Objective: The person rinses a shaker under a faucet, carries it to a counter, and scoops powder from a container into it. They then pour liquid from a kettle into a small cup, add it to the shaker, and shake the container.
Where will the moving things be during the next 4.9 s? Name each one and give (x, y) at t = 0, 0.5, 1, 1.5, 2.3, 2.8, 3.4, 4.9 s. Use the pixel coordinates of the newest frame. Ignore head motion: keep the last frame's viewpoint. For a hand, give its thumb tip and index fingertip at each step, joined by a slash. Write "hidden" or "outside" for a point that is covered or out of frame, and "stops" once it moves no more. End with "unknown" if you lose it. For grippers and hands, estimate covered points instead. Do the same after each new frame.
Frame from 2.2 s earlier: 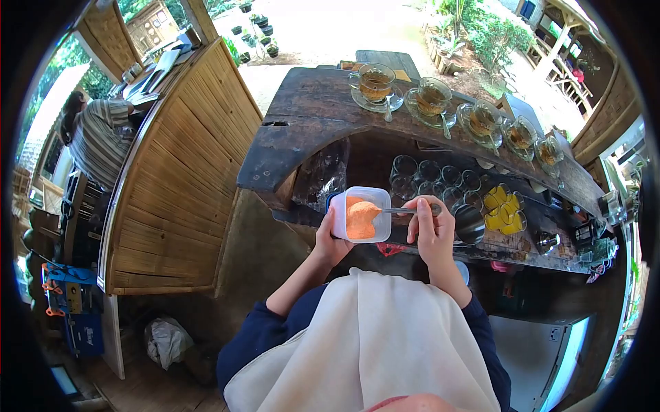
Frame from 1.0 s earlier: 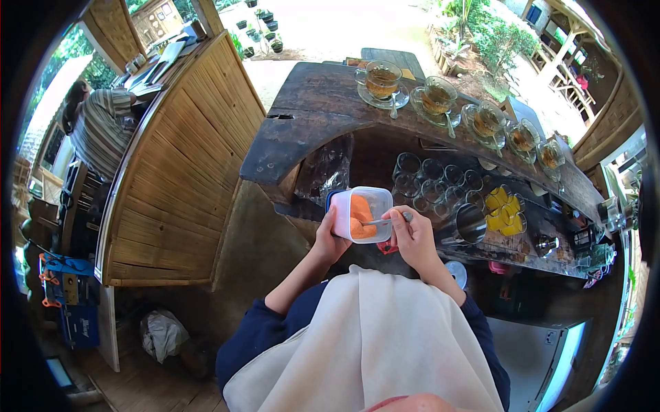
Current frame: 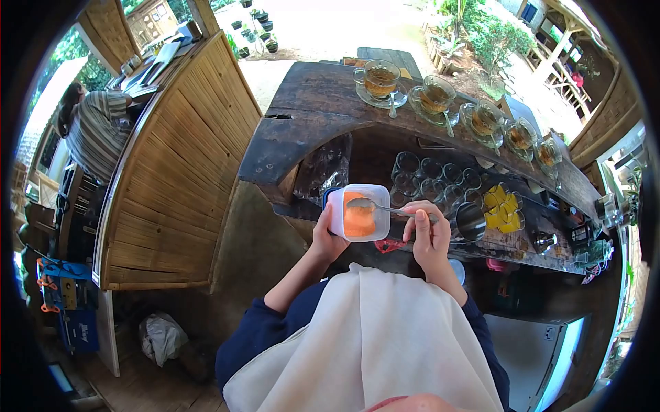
clear plastic container of orange powder: (360, 214) (358, 212) (360, 216) (358, 218) (358, 218) (359, 220) (373, 215) (406, 222)
blue plastic lid: (327, 199) (324, 196) (326, 200) (324, 202) (324, 203) (325, 205) (341, 199) (383, 203)
long metal spoon: (388, 209) (375, 218) (382, 216) (378, 223) (380, 225) (381, 230) (395, 224) (481, 237)
right hand: (419, 210)/(406, 210) (389, 218)/(386, 217) (405, 207)/(392, 210) (399, 217)/(389, 219) (402, 215)/(392, 220) (404, 216)/(394, 225) (422, 212)/(411, 218) (487, 257)/(487, 250)

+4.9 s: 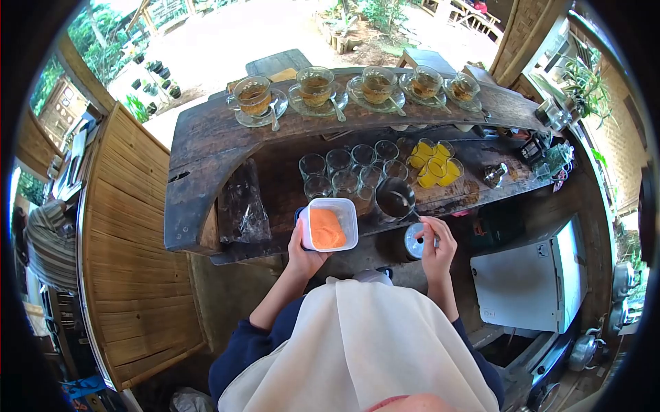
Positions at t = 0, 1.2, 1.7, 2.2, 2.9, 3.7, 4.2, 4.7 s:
clear plastic container of orange powder: (330, 226) (287, 252) (260, 272) (231, 236) (190, 203) (184, 219) stops
blue plastic lid: (299, 217) hidden (226, 260) (195, 259) (161, 221) (164, 208) stops
long metal spoon: (411, 209) (304, 209) (252, 220) (213, 196) (170, 178) (202, 163) (248, 224) (249, 205)
left hand: (297, 220)/(323, 210) (253, 244)/(294, 233) (236, 277)/(244, 244) (220, 288)/(180, 238) (178, 245)/(165, 209) (180, 221)/(162, 197) (163, 207)/(156, 200) (161, 232)/(145, 223)
right hand: (426, 225)/(423, 219) (307, 302)/(289, 222) (282, 315)/(244, 249) (233, 281)/(206, 213) (184, 237)/(167, 184) (211, 216)/(203, 196) (271, 241)/(257, 231) (261, 226)/(252, 204)

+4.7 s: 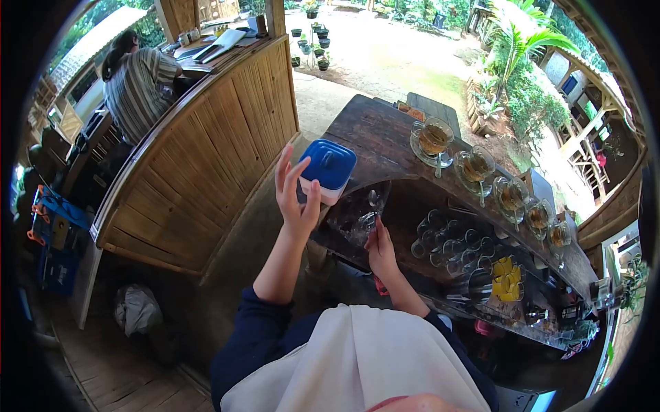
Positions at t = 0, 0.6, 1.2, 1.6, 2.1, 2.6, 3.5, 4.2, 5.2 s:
long metal spoon: (374, 213) (360, 208) hidden hidden hidden hidden hidden hidden hidden
steel shaker cup: (477, 286) (477, 286) (477, 286) (476, 286) (480, 311) (518, 327) (543, 324) (550, 311) (560, 311)
left hand: (314, 179)/(308, 160) (354, 239)/(352, 223) (374, 243)/(384, 239) (438, 289)/(449, 278) (469, 327)/(478, 299) (508, 343)/(520, 317) (526, 337)/(538, 313) (533, 324)/(538, 303) (552, 325)/(554, 306)
right hand: (371, 236)/(377, 215) (359, 225)/(359, 201) (463, 276)/(483, 256) (460, 292)/(499, 280) (476, 325)/(508, 303) (511, 339)/(539, 320) (541, 329)/(559, 318) (550, 316)/(565, 304) (566, 336)/(579, 317)

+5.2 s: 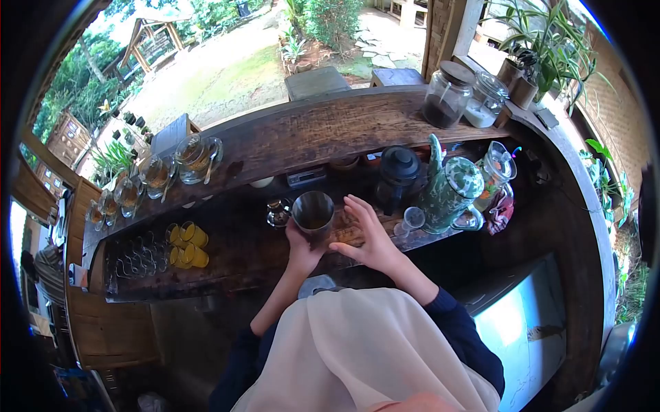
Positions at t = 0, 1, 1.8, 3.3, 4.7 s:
small clear measuring cup: (411, 220) (388, 230) (363, 235) stops
green and white marbled kettle: (451, 192) (451, 192) (451, 192) (450, 201) (431, 207)
left hand: (331, 239)/(300, 214) (372, 259)/(364, 229) (361, 252)/(356, 239) stops
right hand: (334, 251)/(346, 198) (379, 239)/(390, 230) (427, 234)/(451, 219) (497, 203)/(485, 189) (457, 178)/(453, 165)

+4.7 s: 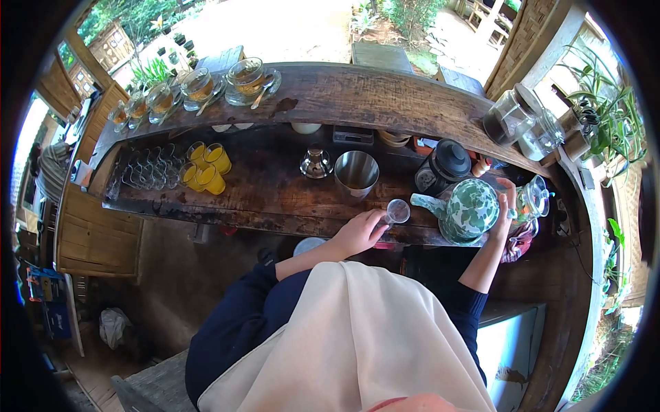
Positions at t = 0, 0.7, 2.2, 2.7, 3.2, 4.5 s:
right hand: (502, 193)/(499, 181) (496, 193)/(493, 179) (488, 195)/(495, 171) (490, 196)/(496, 173) (491, 196)/(494, 173) (492, 194)/(495, 167)

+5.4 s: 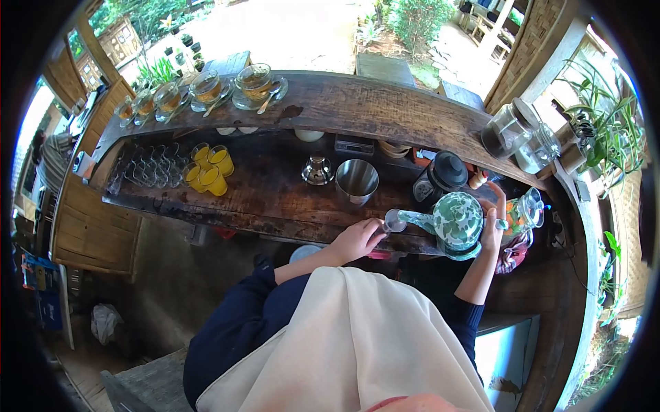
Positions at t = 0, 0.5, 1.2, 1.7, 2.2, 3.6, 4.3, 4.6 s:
green and white marbled kettle: (456, 222) (471, 228) (474, 235) (479, 226) stops
left hand: (384, 237)/(382, 227) (384, 236)/(381, 227) (384, 237)/(382, 226) (383, 238)/(382, 225) (383, 238)/(380, 225) (380, 240)/(382, 225) (349, 226)/(349, 221) (344, 219)/(342, 216)
right hand: (493, 208)/(491, 186) (517, 224)/(511, 199) (522, 250)/(516, 226) (521, 254)/(517, 235) (516, 249)/(509, 229) (384, 232)/(391, 222) stops

